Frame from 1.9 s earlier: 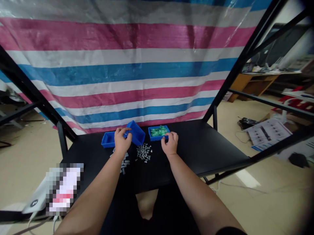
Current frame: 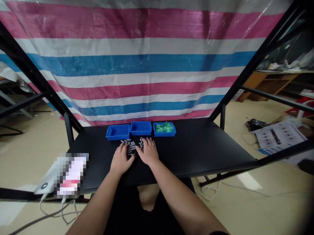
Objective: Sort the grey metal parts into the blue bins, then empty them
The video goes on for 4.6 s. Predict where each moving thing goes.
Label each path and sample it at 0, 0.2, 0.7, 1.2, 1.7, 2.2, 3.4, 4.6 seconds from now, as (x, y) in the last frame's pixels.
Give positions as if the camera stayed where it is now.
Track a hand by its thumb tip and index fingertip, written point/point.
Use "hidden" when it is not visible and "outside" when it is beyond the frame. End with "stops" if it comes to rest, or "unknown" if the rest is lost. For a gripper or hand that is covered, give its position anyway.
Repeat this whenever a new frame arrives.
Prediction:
pile of grey metal parts: (134, 147) (134, 145) (133, 143) (134, 143) (137, 148) (136, 153) (136, 150) (131, 148)
left hand: (133, 154)/(129, 144) (136, 153)/(134, 144) (140, 155)/(136, 143) (139, 152)/(139, 142) (134, 148)/(136, 142) (140, 145)/(143, 140) (132, 155)/(132, 144) (136, 158)/(133, 139)
right hand: (138, 147)/(142, 139) (136, 145)/(139, 139) (135, 145)/(135, 137) (141, 143)/(139, 137) (136, 166)/(144, 147) (127, 165)/(141, 145) (146, 148)/(150, 141) (131, 149)/(132, 139)

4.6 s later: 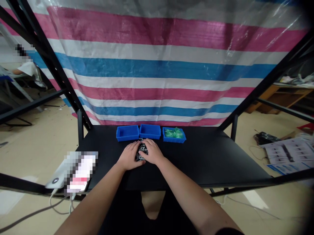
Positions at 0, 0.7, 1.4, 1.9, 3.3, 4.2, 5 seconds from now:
left hand: (144, 162)/(142, 142) (144, 160)/(139, 141) (144, 162)/(142, 144) (145, 152)/(146, 143) (151, 142)/(153, 143) (146, 142)/(147, 146) (138, 170)/(136, 141)
right hand: (140, 152)/(141, 141) (137, 148)/(137, 139) (146, 166)/(152, 143) (142, 160)/(147, 143) (139, 166)/(147, 146) (146, 156)/(147, 146) (139, 164)/(148, 144)

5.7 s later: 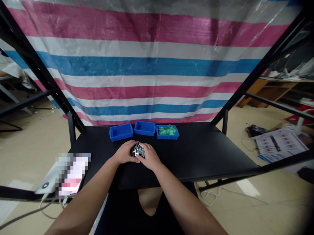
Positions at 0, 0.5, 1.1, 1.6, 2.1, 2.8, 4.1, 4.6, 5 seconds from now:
left hand: (139, 163)/(139, 142) (142, 160)/(139, 144) (143, 159)/(142, 144) (142, 155)/(143, 146) (144, 154)/(143, 144) (141, 155)/(142, 144) (140, 149)/(138, 138) (145, 148)/(147, 140) (144, 150)/(146, 143)
right hand: (137, 156)/(139, 144) (139, 153)/(139, 144) (140, 152)/(139, 144) (138, 152)/(144, 141) (140, 150)/(141, 142) (141, 152)/(142, 143) (137, 161)/(144, 141) (137, 163)/(144, 141) (137, 166)/(142, 143)

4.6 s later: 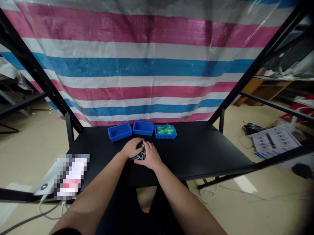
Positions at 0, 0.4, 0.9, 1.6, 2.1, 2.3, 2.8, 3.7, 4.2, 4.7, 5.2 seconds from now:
blue plastic bin: (165, 132) (165, 132) (165, 132) (165, 131) (181, 135) (182, 139) (175, 145) (174, 143) (171, 144) (185, 144) (188, 143)
bunch of green plastic packets: (165, 130) (165, 130) (165, 130) (165, 130) (182, 133) (183, 137) (175, 142) (171, 149) (166, 151) stops
left hand: (143, 148)/(145, 140) (142, 149)/(144, 143) (139, 133)/(137, 126) (139, 136)/(138, 136) (140, 142)/(140, 138) (153, 165)/(156, 161) (163, 173)/(167, 165) (170, 166)/(161, 144) (169, 167)/(164, 147) (169, 167)/(167, 150) (168, 167)/(168, 151)
right hand: (135, 163)/(142, 141) (135, 165)/(141, 143) (135, 166)/(140, 143) (170, 137)/(172, 132) (183, 141)/(185, 141) (185, 146)/(186, 147) (181, 149)/(190, 140) (172, 157)/(181, 144) (176, 157)/(176, 151) (190, 151)/(195, 147) (190, 153)/(195, 150)

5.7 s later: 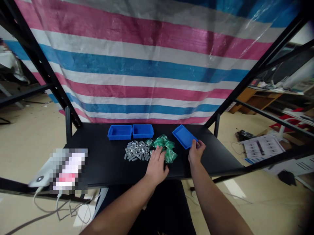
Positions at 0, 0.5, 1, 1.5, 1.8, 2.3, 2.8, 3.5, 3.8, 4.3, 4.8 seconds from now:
blue plastic bin: (185, 137) (174, 133) (167, 132) (165, 132) stops
bunch of green plastic packets: (165, 148) (165, 148) (165, 148) (165, 148) (165, 148) (166, 153) (169, 152) (167, 151) (151, 148) (146, 147) (147, 146)
left hand: (165, 167)/(167, 152) (164, 168)/(168, 155) (165, 168)/(169, 157) (133, 154)/(132, 147) (135, 162)/(136, 154) (139, 167)/(141, 154) (157, 170)/(164, 164) (125, 154)/(128, 153) (130, 156)/(129, 146) (135, 161)/(135, 147) (135, 160)/(136, 148)
right hand: (195, 141)/(198, 141) (178, 135)/(184, 133) (176, 138)/(173, 135) (175, 137)/(171, 134) (179, 136)/(177, 133) (163, 159)/(172, 144) (168, 157)/(172, 150) (167, 149)/(174, 145) (141, 144)/(144, 137) (150, 156)/(156, 143) (158, 151)/(157, 146)

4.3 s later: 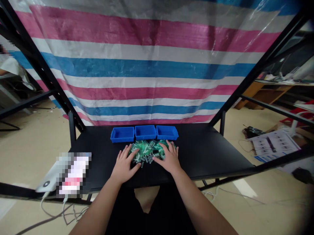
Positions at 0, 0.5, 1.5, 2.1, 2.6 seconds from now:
bunch of green plastic packets: (148, 150) (150, 149) (148, 152) (136, 152) (137, 152)
left hand: (138, 163)/(138, 149) (138, 162)/(139, 150) (137, 162)/(137, 150) (138, 162)/(133, 145) (139, 162)/(136, 148)
right hand: (154, 157)/(159, 144) (162, 152)/(160, 147) (170, 151)/(168, 147) (143, 148)/(139, 143) (140, 153)/(141, 146)

